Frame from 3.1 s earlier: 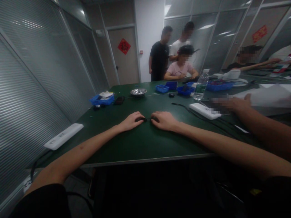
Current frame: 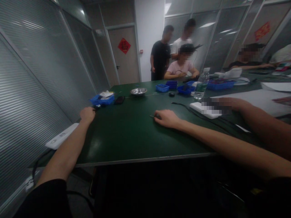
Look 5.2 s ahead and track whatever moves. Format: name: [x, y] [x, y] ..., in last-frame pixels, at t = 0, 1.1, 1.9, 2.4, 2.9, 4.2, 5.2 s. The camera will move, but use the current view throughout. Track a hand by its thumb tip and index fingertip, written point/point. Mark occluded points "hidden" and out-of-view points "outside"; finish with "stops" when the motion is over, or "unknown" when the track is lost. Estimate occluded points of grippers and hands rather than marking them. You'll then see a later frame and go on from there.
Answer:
thin metal tool: [154, 116] [154, 116] [150, 119] [149, 122] stops
small black plastic part: hidden hidden [139, 118] [143, 122] stops
left hand: [96, 112]/[94, 111] [96, 112]/[95, 111] [137, 119]/[138, 117] [142, 123]/[142, 120] [142, 123]/[142, 120] [142, 123]/[145, 121] [142, 123]/[145, 121]
right hand: [156, 119]/[155, 117] [156, 119]/[155, 117] [153, 122]/[152, 119] [153, 125]/[150, 122] stops

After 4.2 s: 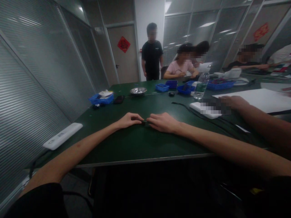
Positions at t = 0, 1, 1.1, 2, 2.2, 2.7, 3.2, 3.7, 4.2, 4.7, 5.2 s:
small black plastic part: [143, 123] [143, 123] [143, 122] [143, 122] [143, 122] [143, 121] [143, 121] [141, 119] [133, 113] [109, 109] [98, 109]
left hand: [141, 123]/[144, 121] [141, 123]/[145, 121] [141, 123]/[144, 120] [141, 122]/[144, 120] [141, 122]/[144, 120] [141, 122]/[144, 118] [141, 122]/[145, 119] [140, 120]/[142, 118] [134, 116]/[136, 113] [108, 110]/[109, 109] [99, 111]/[99, 108]

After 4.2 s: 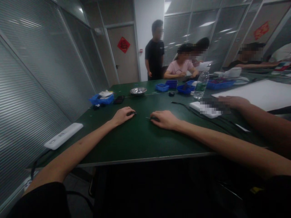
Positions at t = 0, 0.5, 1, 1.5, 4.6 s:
small black plastic part: [134, 113] [109, 109] [99, 109] hidden hidden
left hand: [134, 116]/[136, 113] [109, 110]/[109, 109] [99, 111]/[99, 109] [97, 111]/[97, 109] [97, 110]/[96, 111]

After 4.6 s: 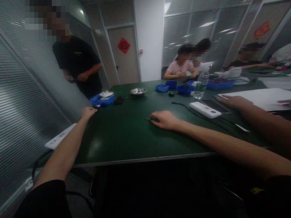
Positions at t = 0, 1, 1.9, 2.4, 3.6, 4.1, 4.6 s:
small black plastic part: hidden [127, 113] [143, 121] [143, 121] [146, 122] stops
left hand: [98, 110]/[96, 111] [127, 113]/[128, 113] [142, 120]/[145, 121] [142, 120]/[144, 120] [145, 123]/[149, 121] stops

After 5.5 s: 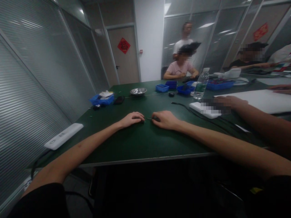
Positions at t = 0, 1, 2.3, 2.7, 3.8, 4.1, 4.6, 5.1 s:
small black plastic part: [143, 120] [143, 123] [111, 110] [103, 111] hidden hidden hidden hidden
small black plastic part: hidden hidden hidden hidden hidden [127, 112] [143, 121] [144, 122]
left hand: [142, 121]/[145, 122] [143, 124]/[146, 122] [113, 111]/[113, 109] [104, 111]/[104, 109] [109, 110]/[111, 108] [126, 113]/[129, 110] [141, 122]/[145, 116] [142, 123]/[146, 117]

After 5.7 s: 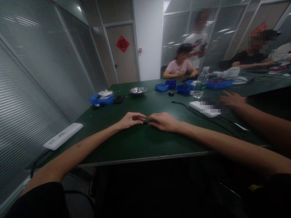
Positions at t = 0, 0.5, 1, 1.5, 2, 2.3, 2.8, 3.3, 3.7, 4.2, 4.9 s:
thin metal tool: [149, 122] [149, 120] [149, 120] [151, 119] [150, 120] [149, 119] [149, 121] [149, 122] [150, 122] [149, 122] [149, 115]
right hand: [151, 125]/[147, 122] [150, 125]/[147, 121] [151, 124]/[147, 121] [153, 122]/[150, 119] [154, 123]/[150, 120] [154, 122]/[149, 119] [152, 123]/[148, 121] [152, 124]/[148, 121] [153, 123]/[149, 121] [154, 124]/[148, 121] [152, 119]/[149, 116]

